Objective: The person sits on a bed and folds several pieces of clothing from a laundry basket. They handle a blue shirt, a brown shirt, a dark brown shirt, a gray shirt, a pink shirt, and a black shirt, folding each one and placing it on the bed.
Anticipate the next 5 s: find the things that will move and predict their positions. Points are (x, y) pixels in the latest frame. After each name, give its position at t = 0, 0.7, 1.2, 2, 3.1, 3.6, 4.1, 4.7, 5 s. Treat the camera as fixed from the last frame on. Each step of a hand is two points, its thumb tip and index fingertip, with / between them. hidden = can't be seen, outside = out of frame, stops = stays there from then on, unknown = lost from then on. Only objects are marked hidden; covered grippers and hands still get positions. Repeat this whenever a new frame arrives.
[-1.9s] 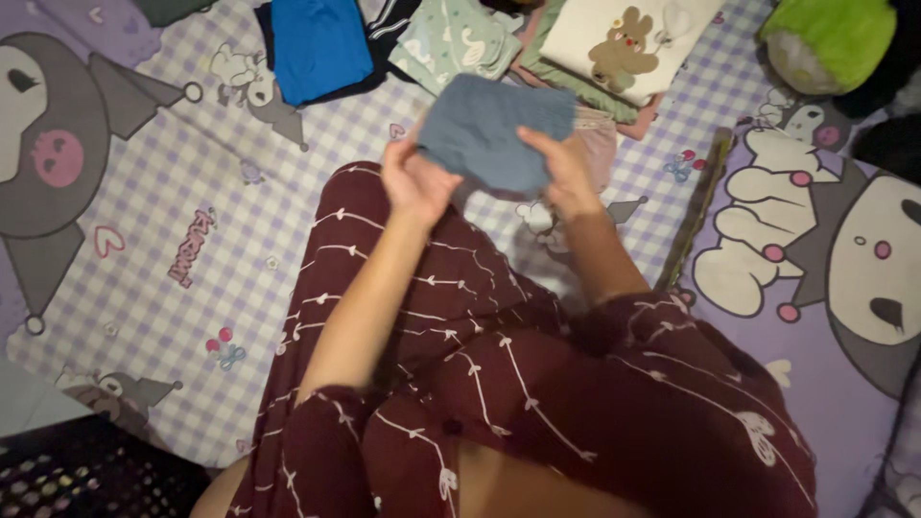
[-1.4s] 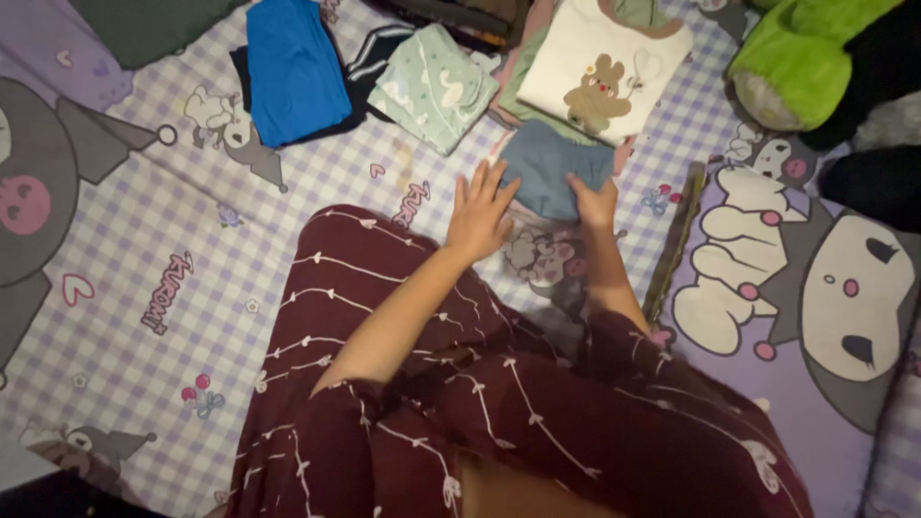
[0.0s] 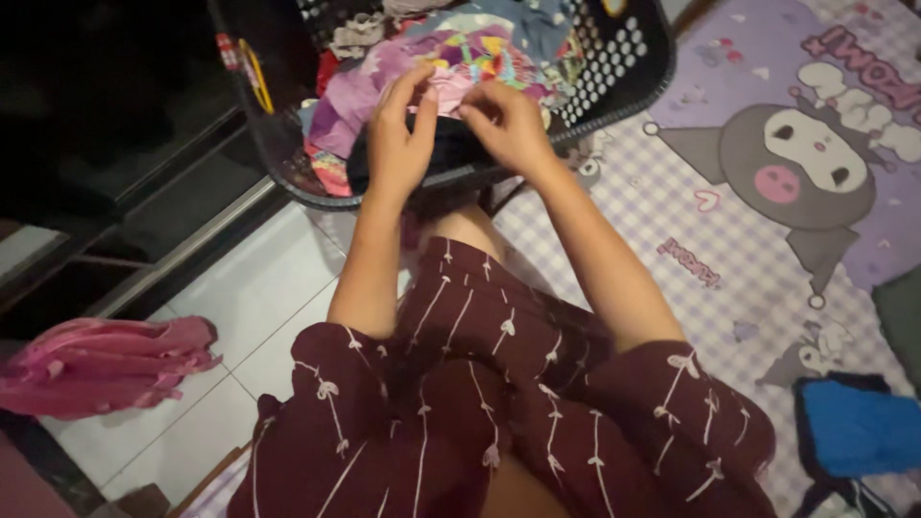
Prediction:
light pink underwear: (449, 89) (433, 92) (659, 129) (661, 232) (667, 232) (665, 237) (671, 234) (703, 233) (712, 247)
left hand: (430, 95)/(430, 69) (430, 113)/(414, 72) (610, 134)/(616, 118) (624, 250)/(628, 211) (634, 223)/(643, 215) (661, 215)/(652, 212) (688, 189)/(690, 188) (670, 187)/(672, 188) (666, 214)/(678, 203)
right hand: (465, 113)/(469, 104) (447, 101)/(445, 86) (709, 141)/(712, 133) (628, 272)/(645, 253) (625, 252)/(638, 245) (687, 237)/(692, 230) (700, 252)/(708, 251) (759, 247)/(778, 242) (781, 272)/(789, 262)

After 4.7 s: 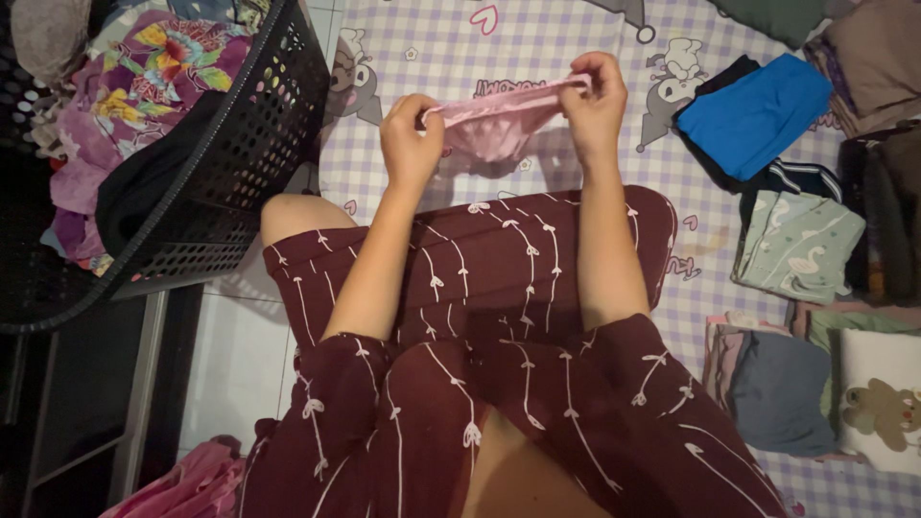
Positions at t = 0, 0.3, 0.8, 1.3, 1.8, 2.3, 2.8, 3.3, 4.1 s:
light pink underwear: (501, 122) (515, 132) (488, 131) (500, 169) (488, 132) (577, 131) (874, 337) (916, 435) (896, 406)
left hand: (430, 110)/(435, 107) (442, 145)/(442, 126) (428, 103)/(427, 98) (484, 160)/(479, 134) (478, 112)/(482, 105) (560, 106)/(554, 101) (824, 306)/(826, 288) (850, 392)/(851, 375) (800, 348)/(800, 348)
right hand: (565, 86)/(574, 69) (603, 93)/(600, 79) (549, 81)/(546, 74) (521, 159)/(531, 149) (499, 139)/(503, 109) (577, 135)/(595, 90) (853, 342)/(883, 322) (907, 439)/outside (843, 371)/(887, 364)

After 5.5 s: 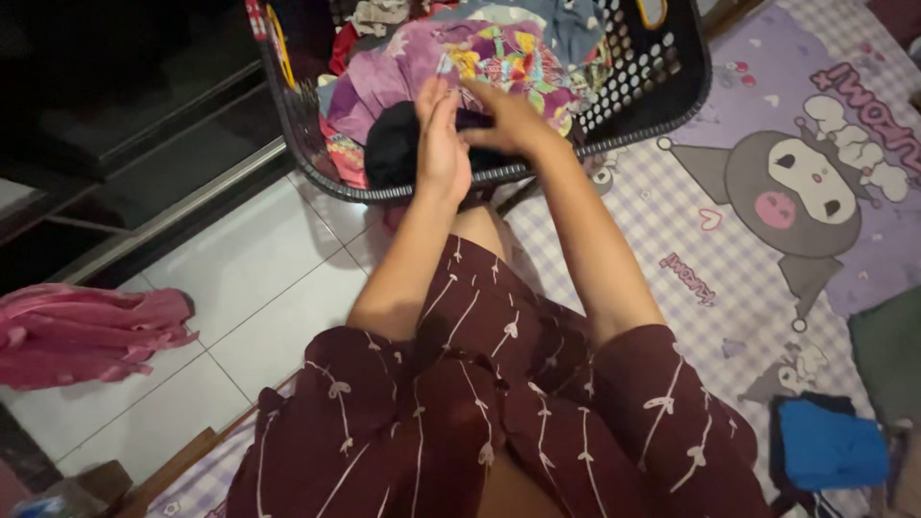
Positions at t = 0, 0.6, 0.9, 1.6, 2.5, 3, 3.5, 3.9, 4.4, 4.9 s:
black garment: (410, 144) (466, 115) (590, 109) (744, 283) (684, 246) (702, 246) (697, 244) (692, 253) (631, 238) (622, 237)
left hand: (448, 97)/(435, 75) (459, 112)/(462, 95) (516, 119)/(480, 77) (656, 264)/(660, 269) (612, 248)/(616, 240) (645, 225)/(650, 229) (708, 259)/(713, 268) (685, 303)/(695, 297) (567, 184)/(568, 171) (583, 238)/(560, 236)
right hand: (467, 139)/(467, 82) (515, 98)/(513, 61) (676, 119)/(673, 77) (849, 300)/(848, 272) (640, 269)/(645, 259) (740, 265)/(745, 264) (651, 261)/(656, 254) (657, 259)/(661, 250) (698, 257)/(697, 253) (655, 251)/(662, 249)

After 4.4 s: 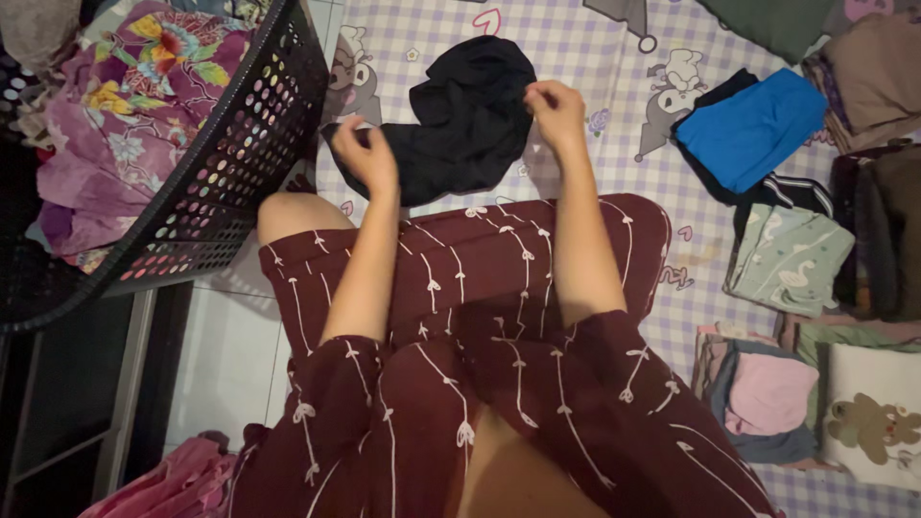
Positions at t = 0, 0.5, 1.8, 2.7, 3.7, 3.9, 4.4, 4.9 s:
black garment: (460, 127) (459, 129) (483, 120) (521, 70) (515, 106) (514, 108) (513, 109) (517, 102)
left hand: (371, 129)/(358, 120) (438, 156)/(422, 170) (441, 118)/(436, 98) outside (384, 34)/(381, 23) (384, 43)/(381, 31) (393, 52)/(387, 38) (387, 61)/(380, 29)
right hand: (527, 90)/(526, 86) (492, 118)/(493, 111) (536, 116)/(535, 96) (658, 28)/outside (702, 52)/(694, 51) (703, 53)/(685, 72) (678, 69)/(687, 66) (704, 60)/(710, 51)

